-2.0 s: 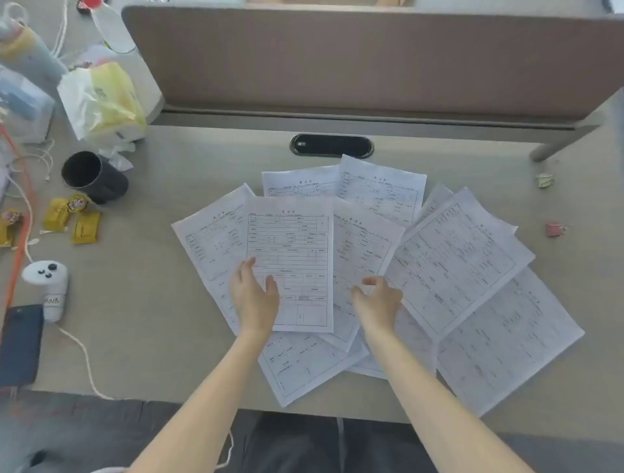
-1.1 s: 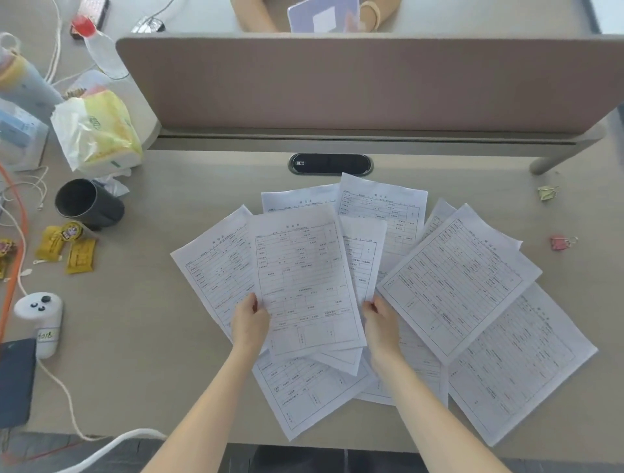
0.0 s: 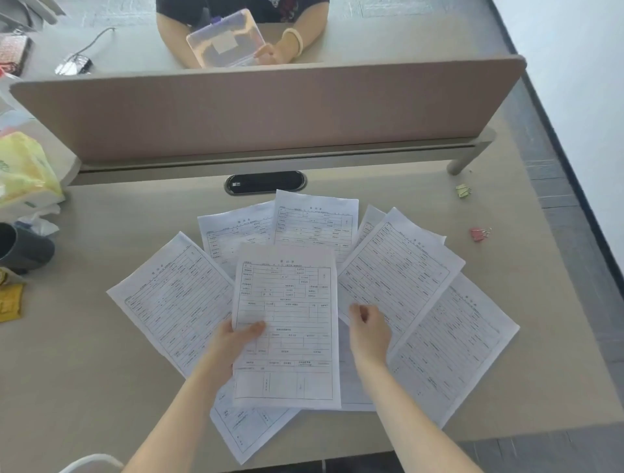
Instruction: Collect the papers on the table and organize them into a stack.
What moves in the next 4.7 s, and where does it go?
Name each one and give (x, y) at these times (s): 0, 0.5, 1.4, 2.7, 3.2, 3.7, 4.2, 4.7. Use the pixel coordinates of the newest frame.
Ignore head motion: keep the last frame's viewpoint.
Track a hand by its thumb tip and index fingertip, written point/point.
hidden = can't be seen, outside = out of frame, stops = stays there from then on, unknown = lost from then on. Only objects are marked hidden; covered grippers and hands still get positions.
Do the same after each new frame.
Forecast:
stack of printed forms: (287, 325) (287, 328) (287, 334) (287, 331) (264, 320) (291, 328) (290, 330) (320, 320)
printed form sheet: (400, 278) (394, 282) (360, 310) (357, 300) (333, 297) (305, 321) hidden hidden
printed form sheet: (353, 380) (353, 380) (353, 380) (353, 380) (328, 390) hidden hidden hidden
left hand: (267, 326)/(266, 320) (263, 324)/(262, 322) (258, 328)/(259, 330) (251, 323)/(255, 309) (238, 321)/(239, 334) (231, 315)/(234, 320) (226, 315)/(252, 322) (229, 315)/(246, 326)
right hand: (356, 304)/(351, 317) (401, 318)/(406, 316) (382, 328)/(376, 324) (376, 290)/(369, 290) (369, 276)/(362, 263) (341, 325)/(338, 316) (322, 327)/(332, 315) (348, 322)/(346, 306)

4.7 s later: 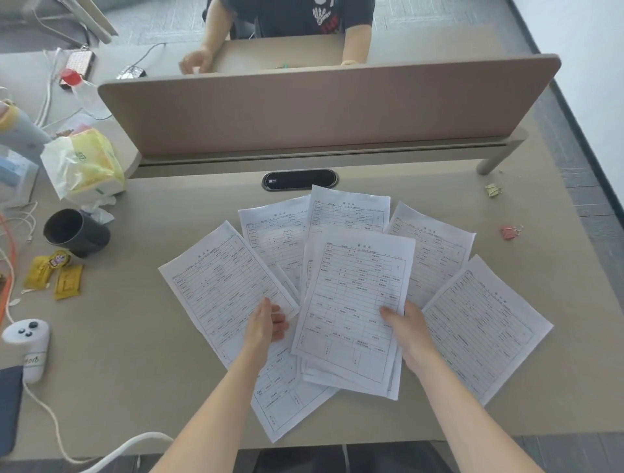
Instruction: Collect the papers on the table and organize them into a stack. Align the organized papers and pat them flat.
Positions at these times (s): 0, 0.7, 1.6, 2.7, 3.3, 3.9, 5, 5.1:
stack of printed forms: (353, 307) (354, 306) (359, 289) (349, 291) (343, 347) (328, 331) (321, 323) (324, 319)
printed form sheet: (483, 329) (483, 329) (483, 329) (483, 329) (483, 329) (483, 329) (472, 327) (459, 327)
left hand: (266, 299)/(281, 312) (300, 281)/(322, 293) (328, 292)/(330, 284) (309, 307)/(319, 310) (318, 360)/(324, 349) (301, 340)/(306, 335) (295, 310)/(300, 322) (298, 307)/(305, 316)
right hand: (381, 309)/(378, 294) (386, 305)/(379, 292) (396, 283)/(386, 271) (394, 298)/(394, 298) (388, 344)/(382, 337) (373, 340)/(372, 342) (438, 337)/(453, 322) (427, 340)/(441, 321)

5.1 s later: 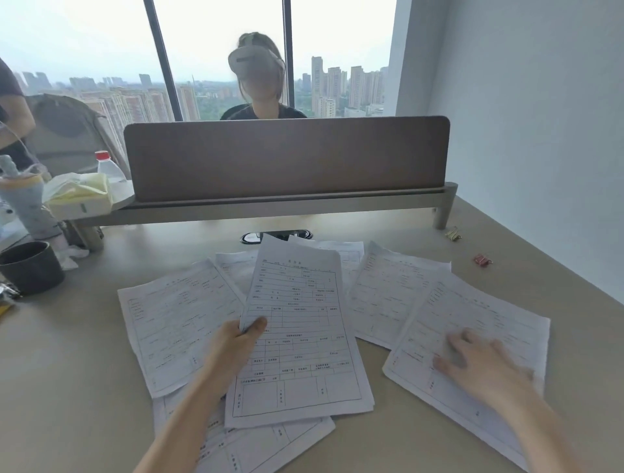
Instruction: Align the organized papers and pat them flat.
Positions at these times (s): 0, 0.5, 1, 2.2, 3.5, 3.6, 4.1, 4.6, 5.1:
stack of printed forms: (297, 334) (302, 332) (297, 331) (284, 306) (284, 326) (283, 325) (291, 329) (295, 315) (279, 283)
printed form sheet: (473, 356) (446, 353) (422, 315) (348, 286) (366, 269) (359, 259) (308, 288) hidden hidden
printed form sheet: (395, 293) (395, 293) (371, 264) hidden hidden hidden hidden hidden hidden
left hand: (265, 314)/(274, 328) (270, 314)/(276, 326) (263, 315)/(272, 328) (257, 312)/(251, 320) (248, 313)/(256, 320) (247, 314)/(256, 320) (244, 303)/(257, 306) (252, 317)/(258, 306) (254, 285)/(254, 280)
right hand: (433, 351)/(445, 337) (453, 359)/(484, 324) (429, 322)/(472, 289) (366, 280)/(365, 280) (375, 242)/(359, 224) (365, 235)/(348, 217) (345, 260)/(333, 246) (337, 284)/(327, 286) (337, 254)/(335, 262)

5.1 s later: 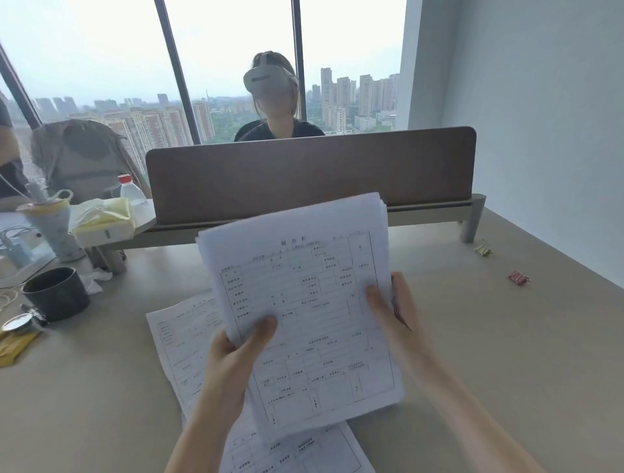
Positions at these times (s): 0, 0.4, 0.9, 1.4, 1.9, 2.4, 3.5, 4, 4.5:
stack of printed forms: (307, 317) (317, 297) (306, 309) (236, 342) (229, 350) (244, 364) (205, 348) (225, 355) (236, 358)
printed form sheet: (183, 346) (183, 346) (183, 346) (183, 346) (183, 346) (183, 346) (273, 321) (289, 324) (302, 335)
printed form sheet: (297, 451) (297, 451) (297, 451) (297, 451) (264, 451) (315, 348) (293, 354) (304, 366) (308, 388)
left hand: (282, 319)/(280, 312) (283, 326)/(291, 306) (266, 311)/(276, 328) (198, 347)/(206, 349) (197, 353)/(204, 361) (211, 362)/(216, 367) (171, 352)/(179, 351) (193, 356)/(197, 359) (200, 357)/(208, 358)
right hand: (369, 285)/(366, 292) (385, 281)/(390, 294) (356, 304)/(356, 309) (311, 328)/(310, 332) (312, 356)/(326, 363) (343, 302)/(349, 314) (331, 315)/(335, 332) (336, 306)/(333, 330) (331, 314)/(331, 337)

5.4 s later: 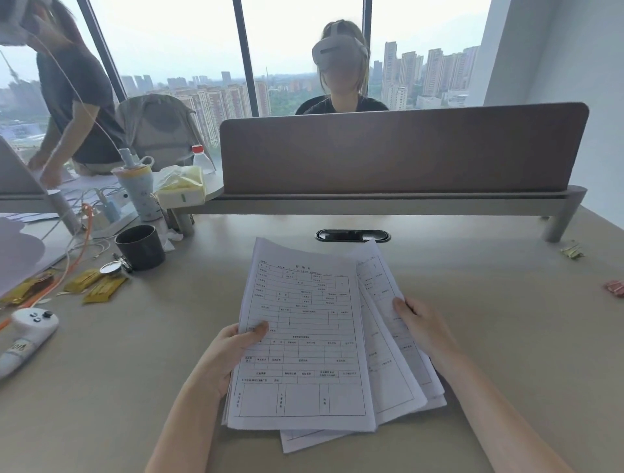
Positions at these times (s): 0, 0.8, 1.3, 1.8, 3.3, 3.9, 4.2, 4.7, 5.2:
stack of printed forms: (307, 336) (312, 330) (322, 324) (330, 330) (373, 318) (393, 298) (366, 284) (360, 284) (353, 278)
printed form sheet: (402, 341) (391, 355) hidden hidden hidden hidden hidden hidden hidden
left hand: (267, 324)/(275, 327) (267, 317)/(275, 318) (275, 318)/(285, 317) (282, 315)/(281, 303) (335, 297)/(346, 300) (350, 320)/(357, 308) (306, 302)/(314, 293) (297, 298)/(303, 293) (298, 306)/(305, 307)
right hand: (393, 296)/(400, 324) (390, 310)/(363, 302) (377, 303)/(368, 288) (370, 317)/(363, 306) (411, 290)/(395, 288) (434, 292)/(421, 291) (455, 271)/(450, 259) (431, 304)/(432, 279) (416, 315)/(414, 292)

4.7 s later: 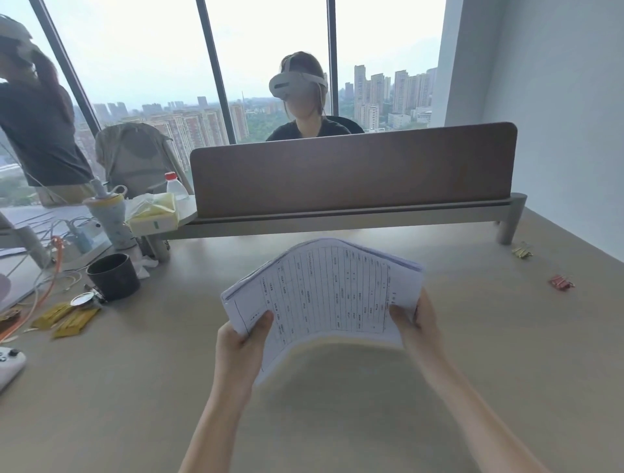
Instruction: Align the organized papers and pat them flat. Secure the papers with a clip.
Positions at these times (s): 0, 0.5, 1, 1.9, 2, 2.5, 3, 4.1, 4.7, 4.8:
stack of printed forms: (327, 295) (321, 290) (324, 310) (326, 321) (330, 306) (354, 291) (356, 292) (436, 354) (453, 344) (452, 339)
left hand: (268, 313)/(272, 309) (269, 321)/(275, 321) (275, 329)/(281, 324) (290, 291)/(301, 291) (298, 294)/(304, 287) (325, 305)/(332, 298) (330, 305)/(335, 303) (396, 299)/(404, 304) (421, 296)/(429, 306) (422, 296)/(431, 304)
right hand: (393, 309)/(392, 286) (382, 321)/(379, 299) (397, 300)/(398, 299) (362, 300)/(349, 299) (366, 297)/(354, 295) (381, 297)/(384, 293) (392, 301)/(384, 296) (485, 301)/(475, 307) (559, 276)/(593, 273) (555, 273)/(589, 270)

